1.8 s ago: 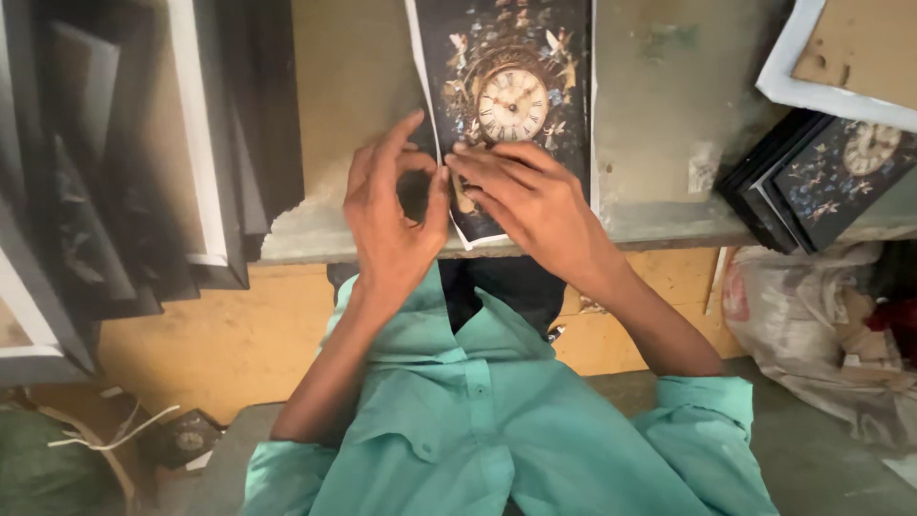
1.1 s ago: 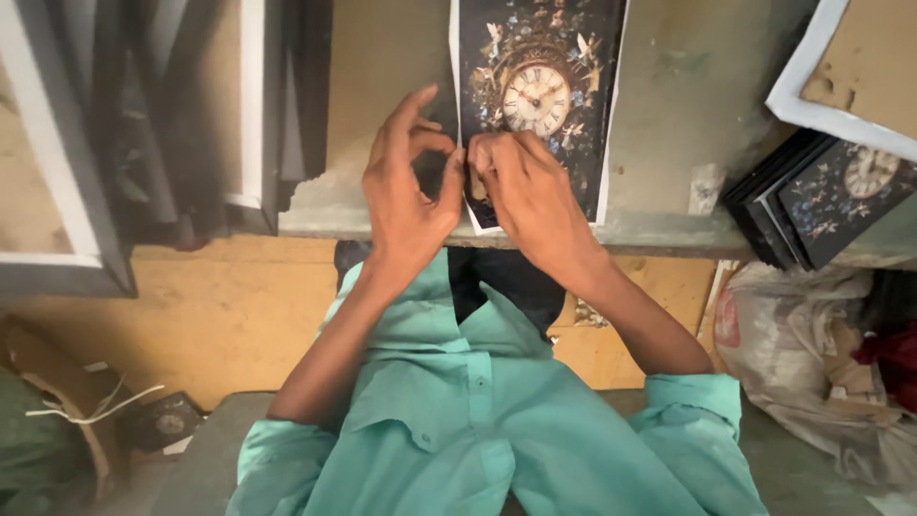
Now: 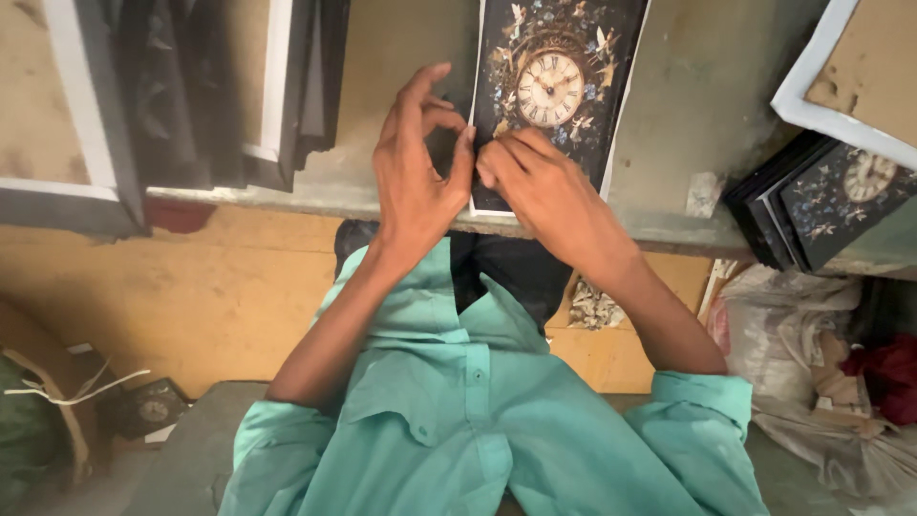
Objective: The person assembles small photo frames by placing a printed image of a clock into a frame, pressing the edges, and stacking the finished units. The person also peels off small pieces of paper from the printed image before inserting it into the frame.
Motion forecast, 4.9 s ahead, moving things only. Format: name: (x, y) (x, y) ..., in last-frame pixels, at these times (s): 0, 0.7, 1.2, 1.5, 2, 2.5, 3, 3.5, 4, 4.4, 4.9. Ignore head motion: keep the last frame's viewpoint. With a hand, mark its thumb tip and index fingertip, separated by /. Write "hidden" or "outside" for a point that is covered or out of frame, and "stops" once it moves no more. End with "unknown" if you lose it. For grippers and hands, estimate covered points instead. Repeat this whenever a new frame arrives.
right hand: (503, 188)/(495, 175) (512, 151)/(504, 129) (508, 142)/(497, 113) (523, 179)/(493, 140) (635, 322)/(630, 314) (566, 227)/(578, 211) (555, 200)/(532, 171) (538, 181)/(532, 164) (538, 182)/(535, 167) stops

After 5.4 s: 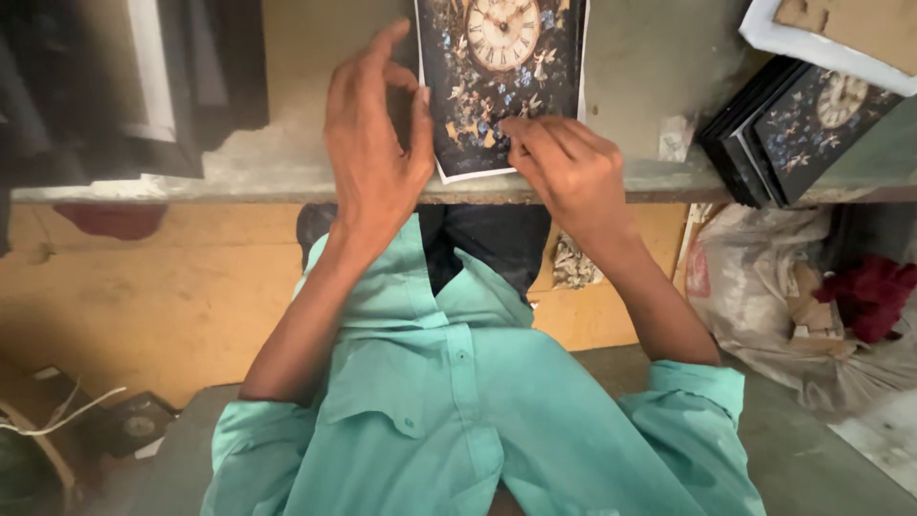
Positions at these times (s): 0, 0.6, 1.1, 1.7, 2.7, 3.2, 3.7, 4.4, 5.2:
floral clock print: (503, 46) (508, 38) (507, 40) (506, 48) (519, 76) (516, 75) (515, 73) (514, 73) (528, 78)
left hand: (418, 97)/(392, 36) (425, 95)/(403, 37) (425, 98)/(405, 41) (426, 106)/(407, 47) (425, 103)/(392, 37) (425, 103)/(392, 37) (424, 102)/(394, 37) (422, 102)/(392, 37) (433, 98)/(403, 36)
right hand: (515, 147)/(509, 123) (624, 255)/(624, 245) (675, 192)/(659, 216) (498, 149)/(506, 123) (473, 176)/(482, 163) (469, 170)/(485, 150) (485, 161)/(493, 142) (480, 168)/(482, 149) (631, 210)/(634, 196)

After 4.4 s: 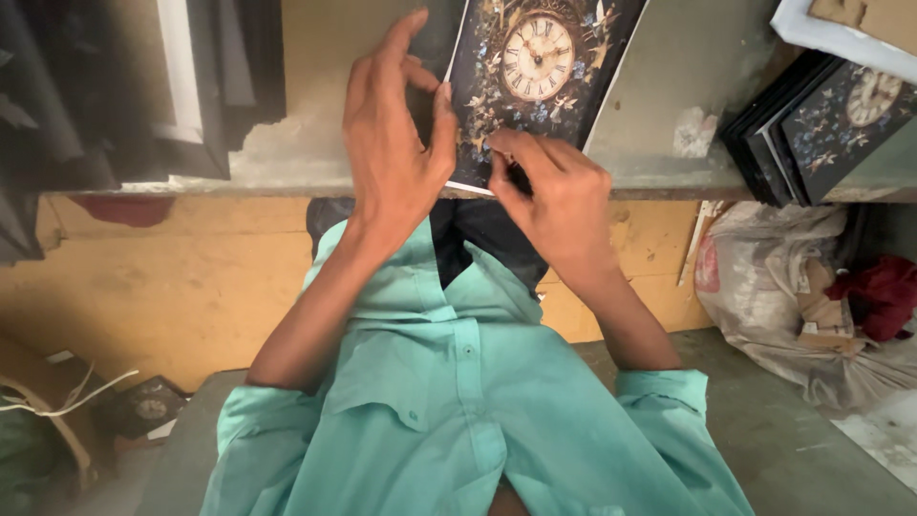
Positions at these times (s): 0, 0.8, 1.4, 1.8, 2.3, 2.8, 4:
right hand: (497, 162)/(500, 143) (650, 211)/(653, 196) (673, 245)/(707, 232) (740, 221)/(750, 224) (466, 141)/(465, 108) (461, 147)/(469, 121) (520, 146)/(532, 136)

